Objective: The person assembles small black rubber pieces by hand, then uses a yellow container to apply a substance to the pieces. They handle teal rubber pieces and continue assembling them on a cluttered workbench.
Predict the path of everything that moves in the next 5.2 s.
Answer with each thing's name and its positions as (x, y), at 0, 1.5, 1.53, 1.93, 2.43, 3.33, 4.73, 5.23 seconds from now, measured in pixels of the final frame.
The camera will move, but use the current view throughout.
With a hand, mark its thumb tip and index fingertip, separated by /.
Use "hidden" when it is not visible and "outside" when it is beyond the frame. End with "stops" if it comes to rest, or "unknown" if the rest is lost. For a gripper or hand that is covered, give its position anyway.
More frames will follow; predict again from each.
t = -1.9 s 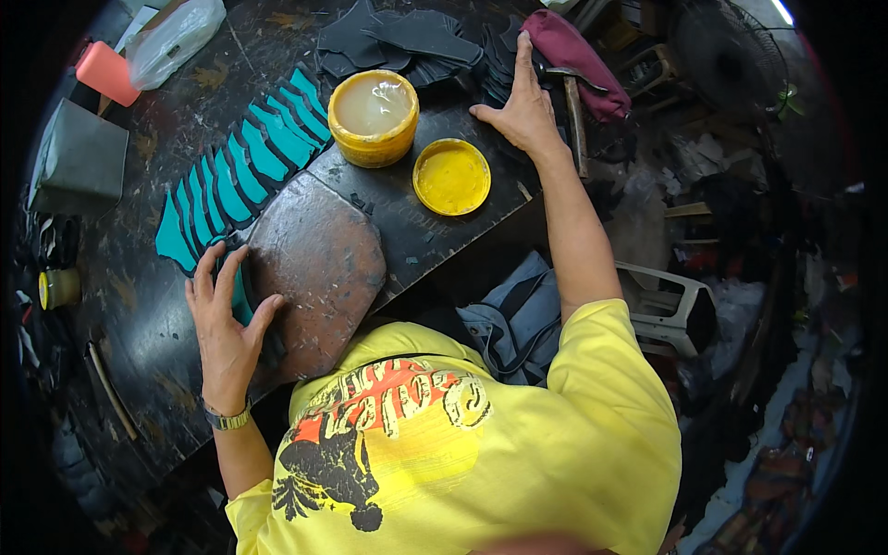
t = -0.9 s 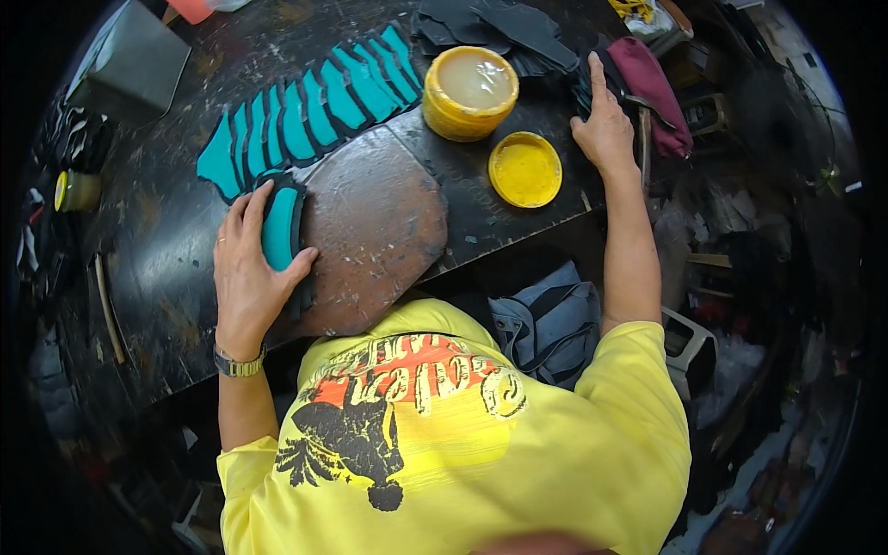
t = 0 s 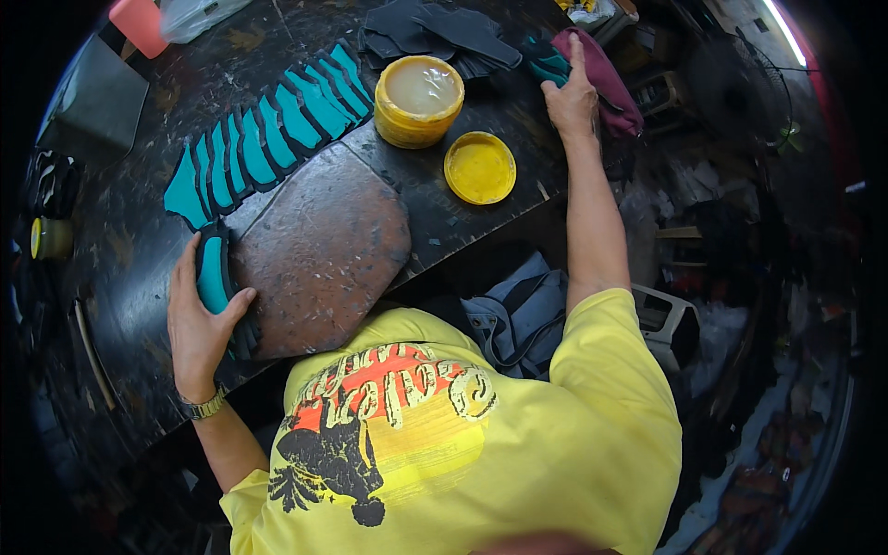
small stack of teal and black pieces: (216, 275) (174, 317) (174, 317) (174, 317) (174, 317) (194, 289) (173, 279) (171, 281)
thick stack of teal and black pieces: (548, 64) (290, 197) (291, 201) (299, 265) (319, 263) (262, 228) (176, 315) (178, 322)
left hand: (241, 295)/(194, 233) (288, 246)/(257, 191) (270, 256)/(235, 195) (302, 294)/(261, 234) (323, 306)/(277, 232) (191, 313)/(155, 288) (176, 329)/(124, 313) (185, 325)/(132, 310)
right hand: (546, 84)/(577, 37) (340, 233)/(370, 91) (349, 231)/(367, 88) (353, 268)/(312, 171) (359, 279)/(290, 187) (282, 247)/(232, 149) (282, 209)/(262, 102) (550, 57)/(572, 16)

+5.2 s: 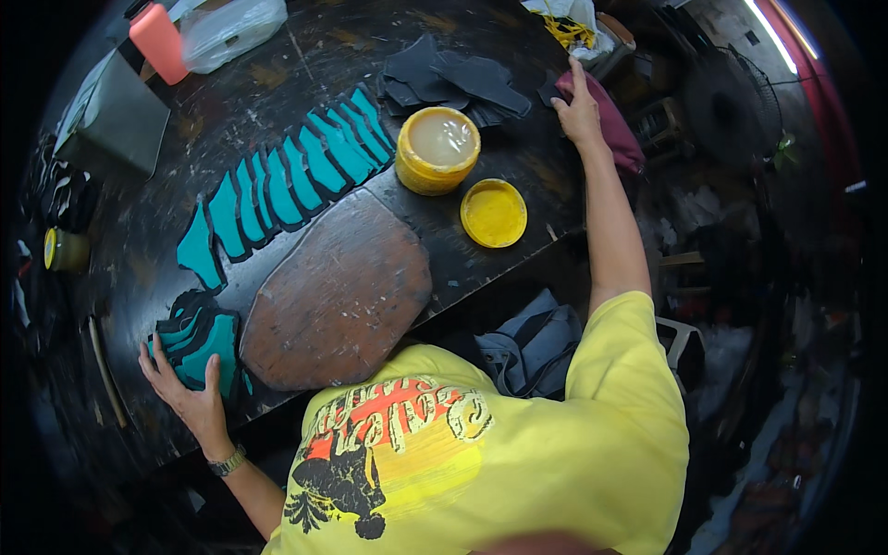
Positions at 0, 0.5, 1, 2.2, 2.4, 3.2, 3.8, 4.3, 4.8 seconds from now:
red flat piece with dark back: (549, 92) (549, 92) (559, 122) (342, 315) (545, 133) (537, 152) stops
maroon pouch: (609, 122) (596, 108) (607, 123) stops
left hand: (206, 353)/(153, 334) (173, 349)/(141, 333) (204, 331)/(180, 308) (329, 343)/(314, 322) (343, 338)/(330, 305) (323, 324)/(320, 304) (319, 319)/(316, 298) (315, 317)/(312, 298) (326, 297)/(323, 272)
right hand: (555, 98)/(575, 57) (606, 91)/(618, 61) (547, 95)/(548, 60) (394, 297)/(365, 234) (554, 172)/(611, 123) (475, 104)/(492, 42) (483, 85)/(515, 54) (484, 87)/(504, 50) (499, 93)/(515, 62)

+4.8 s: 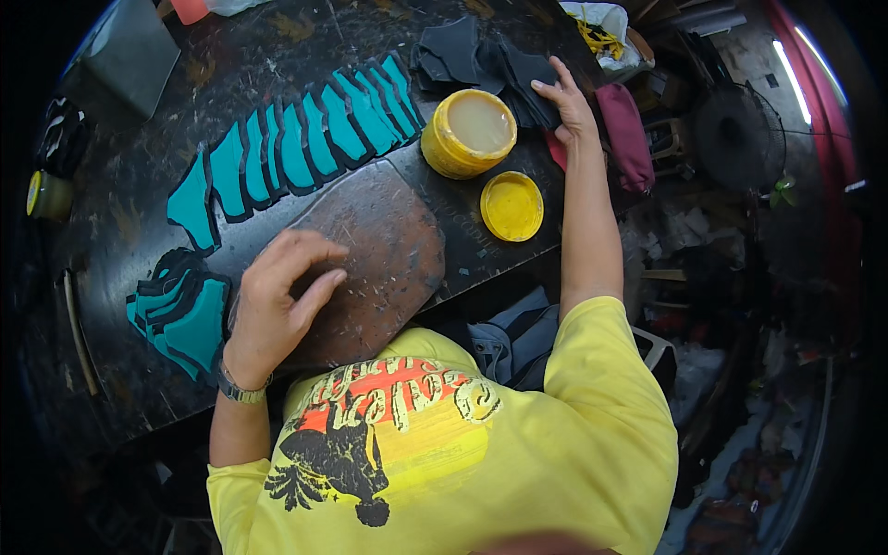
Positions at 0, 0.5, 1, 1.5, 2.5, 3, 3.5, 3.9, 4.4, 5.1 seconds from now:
stack of black-backed teal pieces: (527, 83) (528, 83) (525, 94) (522, 74) (311, 283) (329, 293) (333, 277) (328, 278) (325, 284) (322, 286)
single teal piece with black border: hidden hidden hidden hidden hidden hidden (325, 259) (326, 271) (320, 276) (319, 278)
left hand: (336, 272)/(337, 244) (484, 57)/(495, 37) (537, 80)/(494, 42) (545, 78)/(536, 44) (322, 260)/(315, 234) (340, 302)/(279, 212) (329, 278)/(302, 211) (322, 281)/(318, 243) (321, 290)/(313, 253) (319, 287)/(301, 234)

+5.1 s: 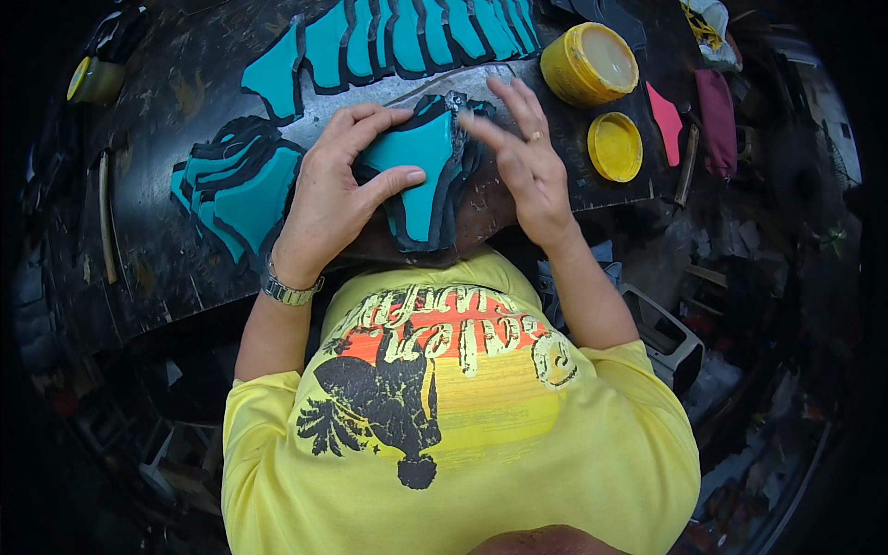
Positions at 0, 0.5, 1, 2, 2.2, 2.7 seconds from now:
single teal piece with black border: (416, 164) (417, 166) (414, 166) (276, 91) (244, 57) (270, 72)
left hand: (414, 174)/(406, 114) (414, 177)/(407, 117) (414, 178)/(401, 120) (276, 68)/(285, 44) (218, 33)/(226, 21) (287, 42)/(283, 26)
right hand: (491, 161)/(465, 123) (463, 209)/(442, 155) (461, 125)/(452, 87) (534, 135)/(569, 83) (542, 137)/(579, 85) (645, 68)/(634, 54)

